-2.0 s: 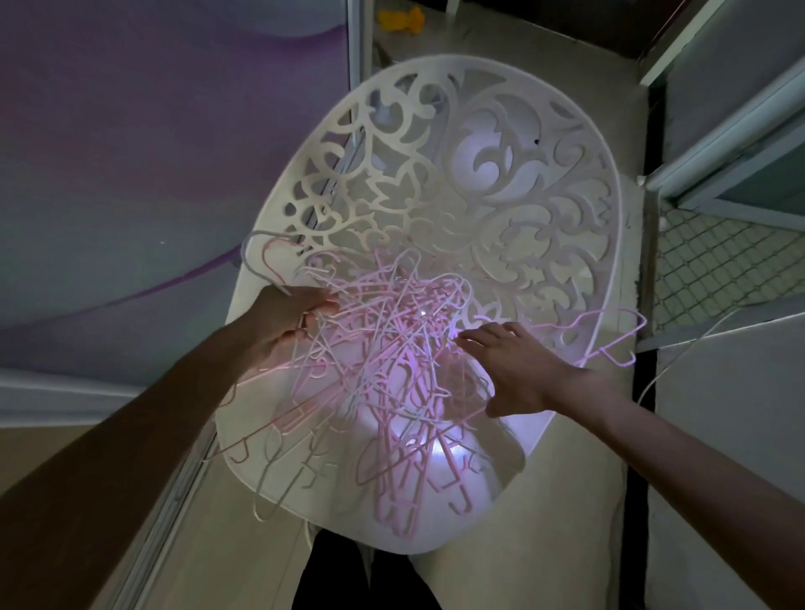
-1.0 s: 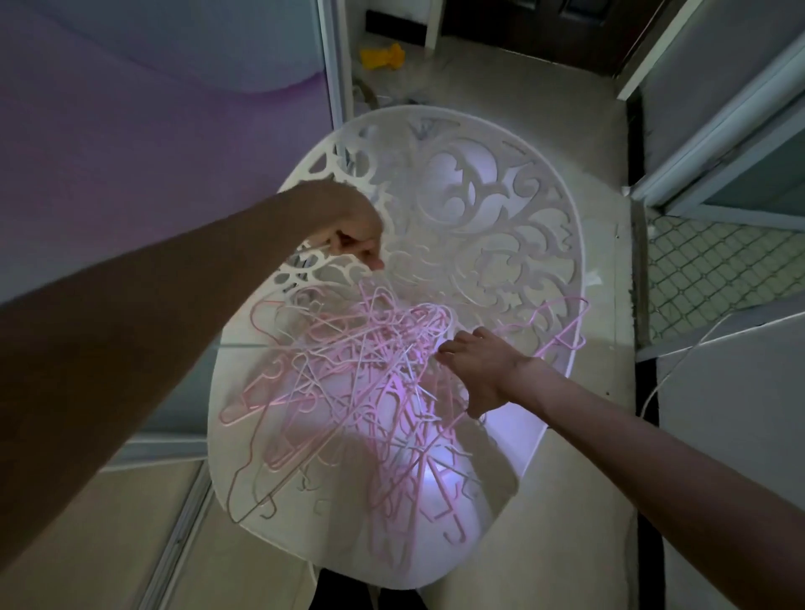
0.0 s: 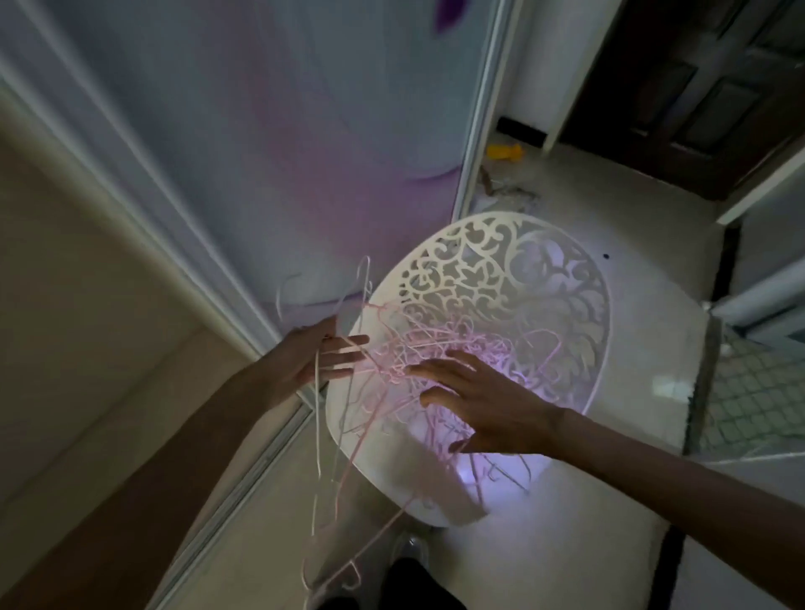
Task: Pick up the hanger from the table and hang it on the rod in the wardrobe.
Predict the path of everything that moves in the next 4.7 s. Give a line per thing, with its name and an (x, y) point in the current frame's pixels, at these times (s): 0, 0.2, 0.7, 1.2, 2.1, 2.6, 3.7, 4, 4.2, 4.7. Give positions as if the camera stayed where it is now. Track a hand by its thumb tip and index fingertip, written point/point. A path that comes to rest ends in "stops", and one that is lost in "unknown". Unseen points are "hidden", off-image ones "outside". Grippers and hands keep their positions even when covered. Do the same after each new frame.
white wire hanger: (330, 402) (299, 424) outside outside outside outside outside outside outside outside
pink wire hanger: (384, 434) (326, 453) outside outside outside outside outside stops
left hand: (339, 317)/(358, 334) (257, 324)/(280, 357) outside unknown
right hand: (446, 460)/(424, 401) (404, 480)/(369, 416) outside outside outside unknown

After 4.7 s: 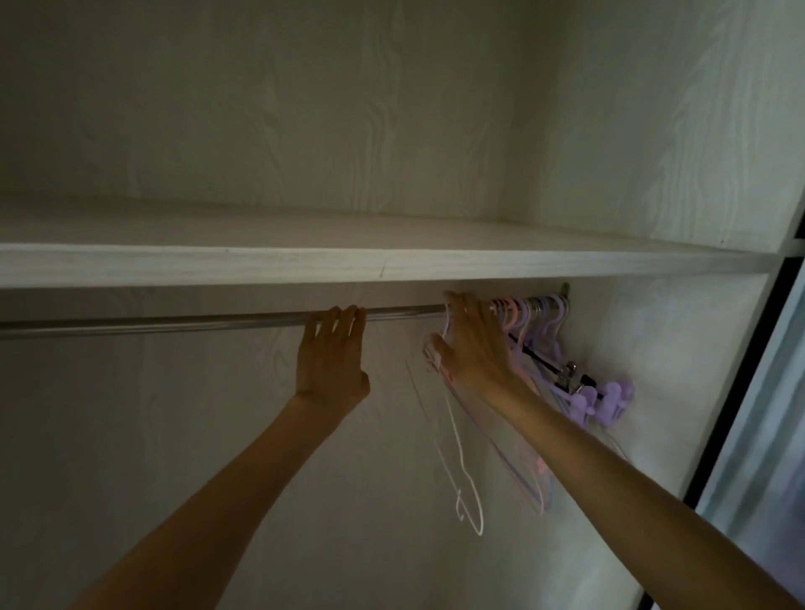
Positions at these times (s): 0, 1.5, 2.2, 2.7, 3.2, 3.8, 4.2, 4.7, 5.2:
white wire hanger: (447, 409) (479, 385) hidden hidden hidden hidden hidden hidden hidden
left hand: (363, 362)/(360, 297) outside outside outside outside outside outside outside outside
right hand: (434, 330)/(449, 291) outside outside outside outside outside outside outside outside

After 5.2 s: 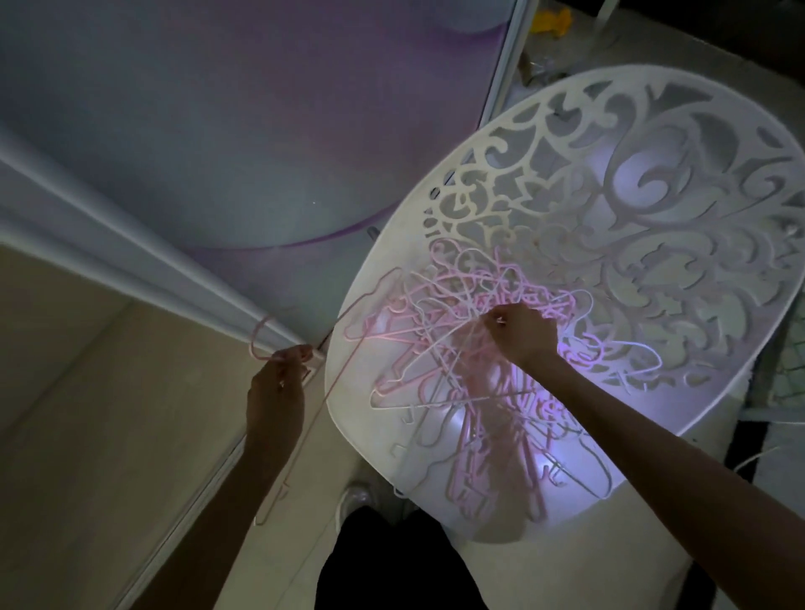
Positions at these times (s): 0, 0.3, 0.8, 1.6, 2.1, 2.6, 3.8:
pink wire hanger: (314, 377) (307, 389) (353, 368) (341, 395) (339, 394) (339, 397) (338, 437)
white wire hanger: (497, 365) (498, 387) (493, 392) (488, 374) (492, 332) (485, 316) (431, 317)
left hand: (290, 350)/(309, 348) (298, 388)/(301, 380) (364, 407)/(361, 387) (369, 370)/(370, 391) (377, 370)/(367, 385) (370, 374)/(373, 386) (381, 394)/(391, 399)
right hand: (486, 311)/(486, 316) (493, 328)/(496, 331) (488, 343)/(491, 346) (486, 324)/(481, 330) (467, 279)/(473, 284) (453, 261)/(458, 268) (410, 284)/(414, 288)

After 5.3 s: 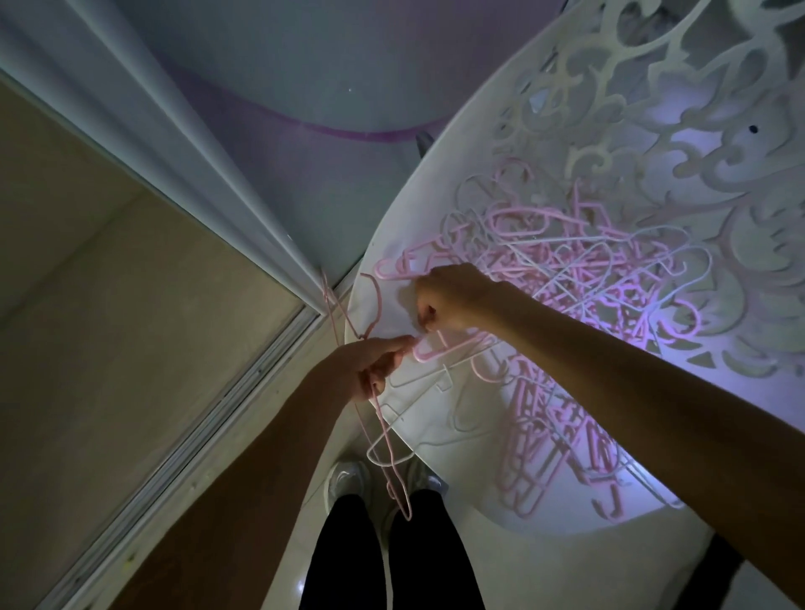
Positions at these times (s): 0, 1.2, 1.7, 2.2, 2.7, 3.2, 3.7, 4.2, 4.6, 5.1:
pink wire hanger: (365, 384) (265, 451) hidden hidden hidden hidden hidden hidden hidden hidden
white wire hanger: (447, 352) (451, 343) outside hidden hidden hidden hidden hidden hidden hidden
left hand: (419, 349)/(406, 355) (353, 401)/(351, 398) unknown
right hand: (425, 323)/(417, 317) (516, 292)/(512, 343) outside unknown

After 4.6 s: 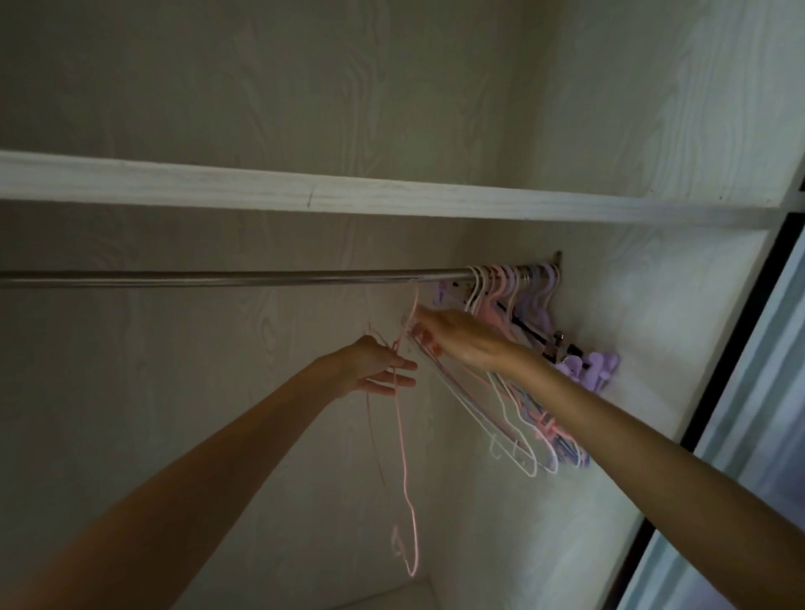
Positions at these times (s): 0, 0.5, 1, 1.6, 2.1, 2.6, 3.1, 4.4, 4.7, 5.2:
pink wire hanger: (394, 421) (407, 390) (436, 390) (434, 389) (466, 373) (459, 371) hidden hidden hidden hidden
left hand: (407, 362)/(404, 363) (423, 334)/(415, 333) (331, 287)/(348, 262) (334, 285)/(349, 264) (337, 291)/(348, 255) (418, 464)/(433, 445) outside outside outside outside
right hand: (412, 305)/(413, 336) (414, 309)/(406, 319) (421, 317)/(422, 332) (436, 297)/(441, 271) (465, 299)/(468, 263) (531, 516)/(533, 520) outside outside outside outside

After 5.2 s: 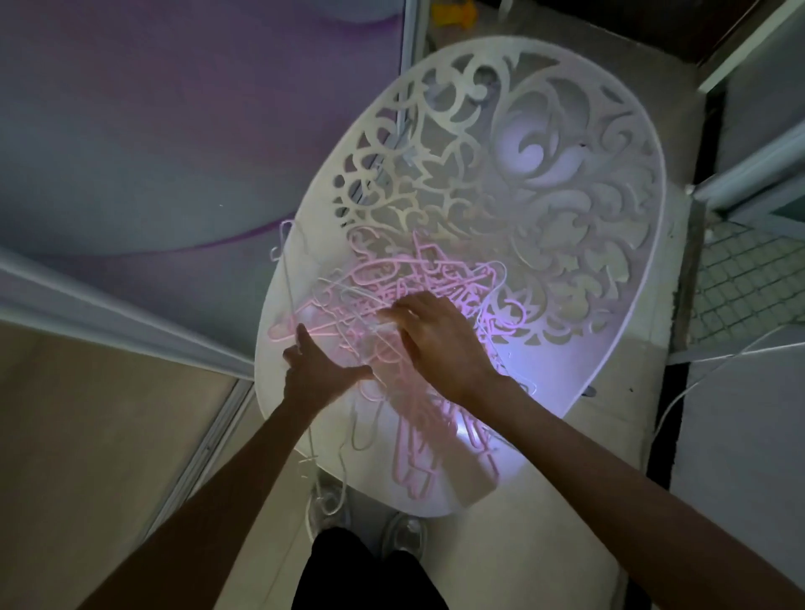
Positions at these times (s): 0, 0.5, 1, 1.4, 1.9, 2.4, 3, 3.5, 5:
white wire hanger: (324, 358) (286, 389) (284, 408) (290, 417) (278, 398) (306, 384) (83, 550) hidden hidden
white wire hanger: hidden hidden (445, 356) (440, 368) (447, 295) (484, 301) (554, 467) hidden hidden
left hand: (376, 366)/(300, 323) (320, 389)/(282, 371) (305, 401)/(297, 390) (309, 403)/(305, 393) (303, 378)/(306, 368) (327, 363)/(345, 356) outside/(158, 487) unknown
right hand: (408, 329)/(384, 310) (403, 399)/(409, 347) (430, 365)/(423, 363) (431, 388)/(430, 385) (469, 287)/(457, 289) (499, 260)/(484, 258) (468, 405)/(449, 411) unknown

